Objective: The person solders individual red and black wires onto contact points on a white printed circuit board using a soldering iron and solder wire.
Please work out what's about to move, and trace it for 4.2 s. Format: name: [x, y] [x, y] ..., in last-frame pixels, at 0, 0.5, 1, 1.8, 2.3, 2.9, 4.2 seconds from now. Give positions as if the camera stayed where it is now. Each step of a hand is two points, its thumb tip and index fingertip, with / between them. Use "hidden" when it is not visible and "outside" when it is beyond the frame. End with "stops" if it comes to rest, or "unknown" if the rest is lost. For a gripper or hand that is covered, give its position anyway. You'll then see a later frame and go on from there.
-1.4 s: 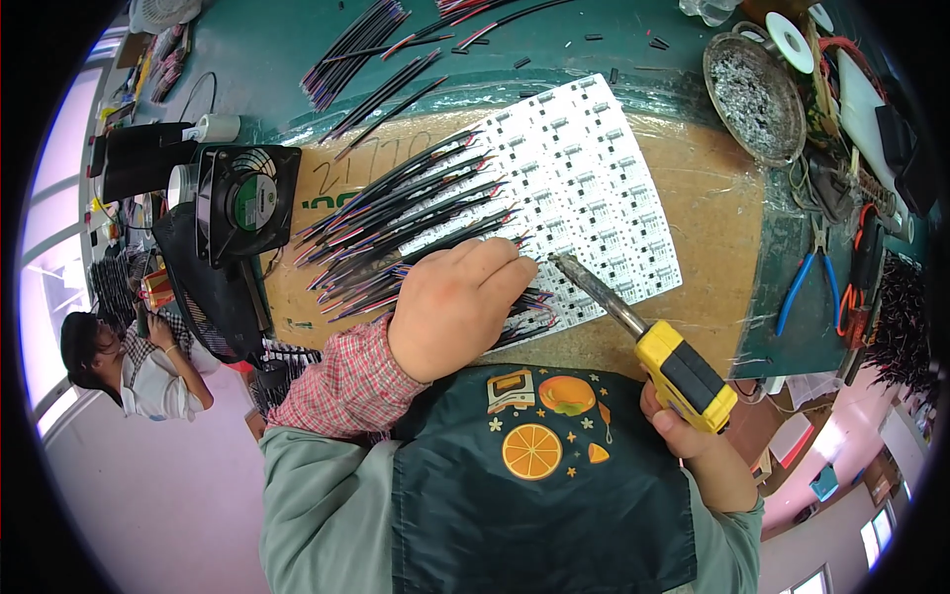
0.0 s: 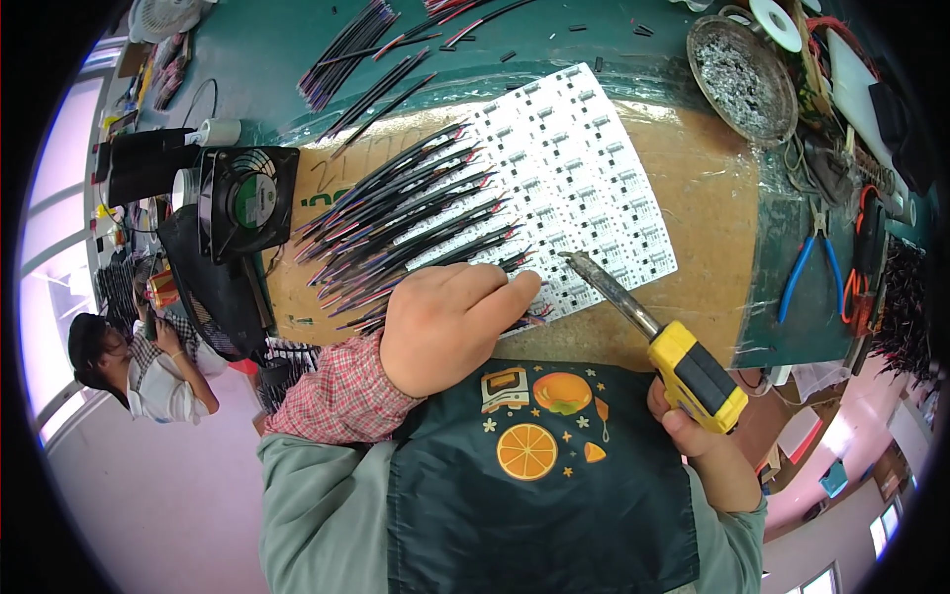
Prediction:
yellow and black soldering gun: [675, 352] [660, 356] [657, 354] [662, 357] [659, 356] [656, 356] [671, 365]
left hand: [486, 304]/[528, 278] [501, 312]/[533, 279] [504, 312]/[532, 278] [504, 306]/[532, 280] [501, 301]/[531, 280] [500, 303]/[531, 281] [491, 328]/[542, 300]
right hand: [655, 416]/[659, 394] [644, 419]/[651, 399] [643, 418]/[650, 399] [646, 421]/[655, 407] [644, 420]/[646, 386] [643, 421]/[645, 377] [654, 427]/[659, 412]

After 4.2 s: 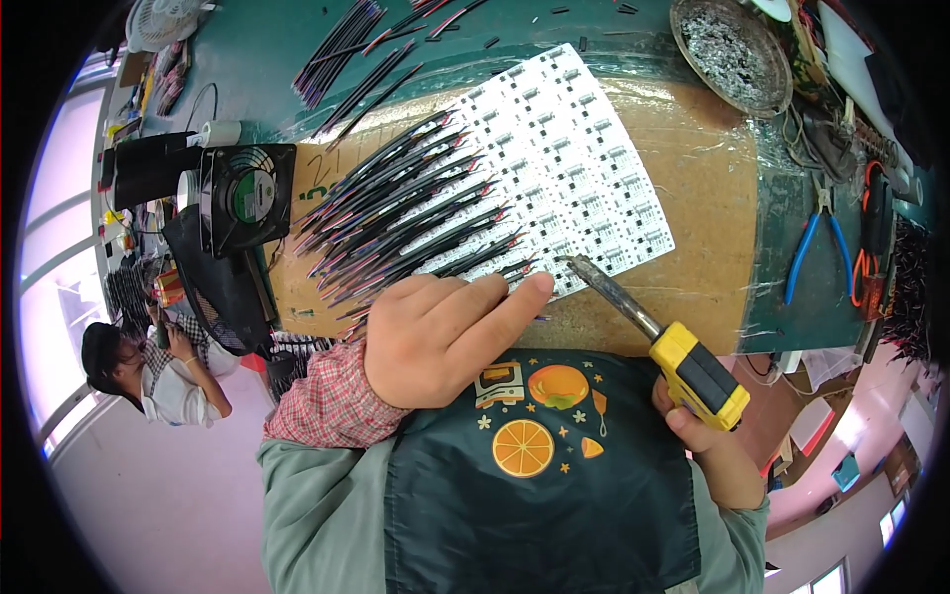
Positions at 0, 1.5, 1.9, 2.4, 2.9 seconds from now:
yellow and black soldering gun: [675, 350] [668, 362] [662, 363] [665, 365] [761, 294]
left hand: [484, 313]/[531, 280] [511, 311]/[535, 285] [515, 313]/[539, 288] [514, 315]/[540, 290] [516, 308]/[532, 283]
right hand: [659, 416]/[664, 400] [651, 426]/[649, 383] [651, 425]/[650, 377] [652, 426]/[653, 395] [730, 382]/[717, 294]

